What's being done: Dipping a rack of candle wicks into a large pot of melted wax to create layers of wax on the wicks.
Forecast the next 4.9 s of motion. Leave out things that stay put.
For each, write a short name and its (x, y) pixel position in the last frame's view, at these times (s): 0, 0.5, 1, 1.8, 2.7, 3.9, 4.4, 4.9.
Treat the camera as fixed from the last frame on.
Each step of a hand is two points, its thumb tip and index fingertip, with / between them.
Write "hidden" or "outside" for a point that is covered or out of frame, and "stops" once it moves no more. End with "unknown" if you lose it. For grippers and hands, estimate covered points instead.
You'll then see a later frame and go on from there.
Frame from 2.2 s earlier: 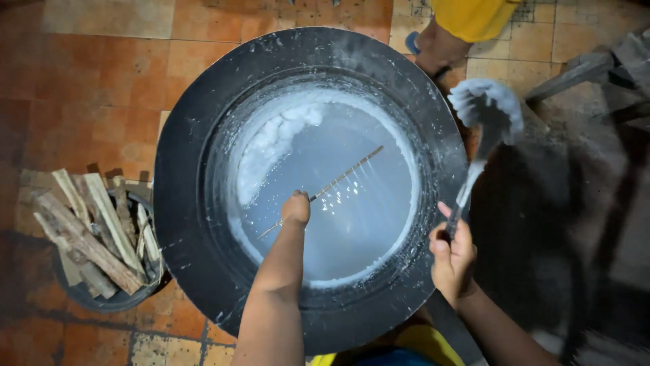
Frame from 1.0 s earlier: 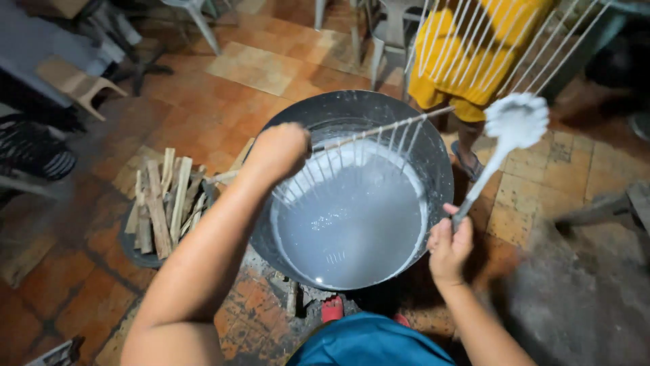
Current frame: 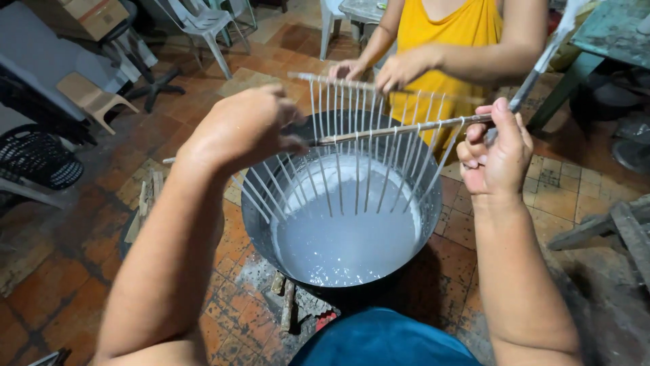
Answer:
wooden stick with hanging candle wicks: (333, 139) (328, 143) (328, 137) (327, 147) (337, 204) (343, 232) (331, 201) (308, 171)
wax-coated metal ladle: (543, 63) (543, 62) (542, 62) (532, 90) (564, 233) (513, 285) (485, 250) (409, 229)
left hand: (306, 150)/(300, 127) (372, 134)/(363, 132) (333, 142)/(324, 130) (311, 162)/(307, 142) (308, 204)/(309, 203) (326, 233)/(326, 236) (312, 205)/(312, 206) (283, 178)/(284, 175)
right hand: (501, 102)/(483, 114) (501, 100)/(480, 113) (503, 95)/(482, 109) (503, 106)/(484, 117) (583, 223)/(560, 209) outside/(516, 352) (566, 310)/(545, 285) (438, 238)/(434, 239)

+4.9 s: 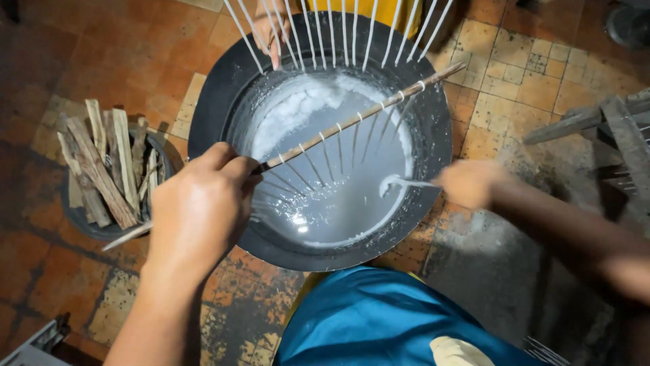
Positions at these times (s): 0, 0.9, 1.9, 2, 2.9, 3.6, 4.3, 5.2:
wooden stick with hanging candle wicks: (284, 158) (269, 155) (223, 168) (207, 171) (177, 192) (171, 201) (150, 205) (317, 143)
wax-coated metal ladle: (411, 183) hidden (365, 142) (376, 144) (349, 158) (300, 201) (380, 221) (504, 309)
left hand: (250, 177)/(250, 170) (214, 183)/(215, 180) (133, 205)/(140, 196) (123, 212)/(126, 208) (99, 217)/(98, 220) (100, 232)/(98, 226) (45, 224)/(52, 223) (264, 171)/(266, 149)
right hand: (448, 194)/(441, 191) (397, 130)/(392, 130) (384, 144)/(370, 141) (403, 143)/(393, 143) (373, 166)/(359, 164) (312, 204)/(300, 199) (406, 281)/(403, 262) (468, 365)/(469, 345)

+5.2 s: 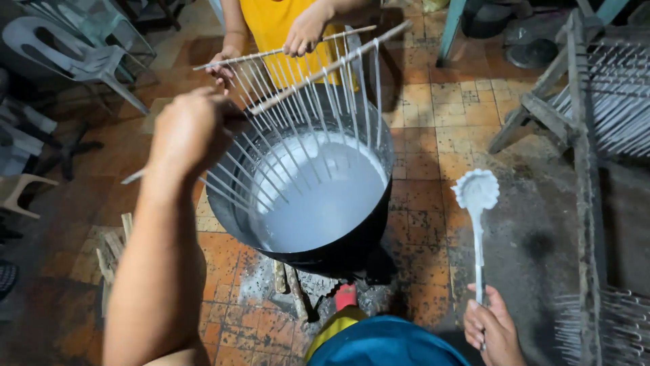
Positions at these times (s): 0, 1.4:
wooden stick with hanging candle wicks: (266, 105) (322, 204)
wax-coated metal ladle: (477, 239) (427, 234)
left hand: (241, 124)/(241, 115) (314, 209)/(311, 210)
right hand: (472, 301)/(467, 286) (399, 289)/(403, 283)

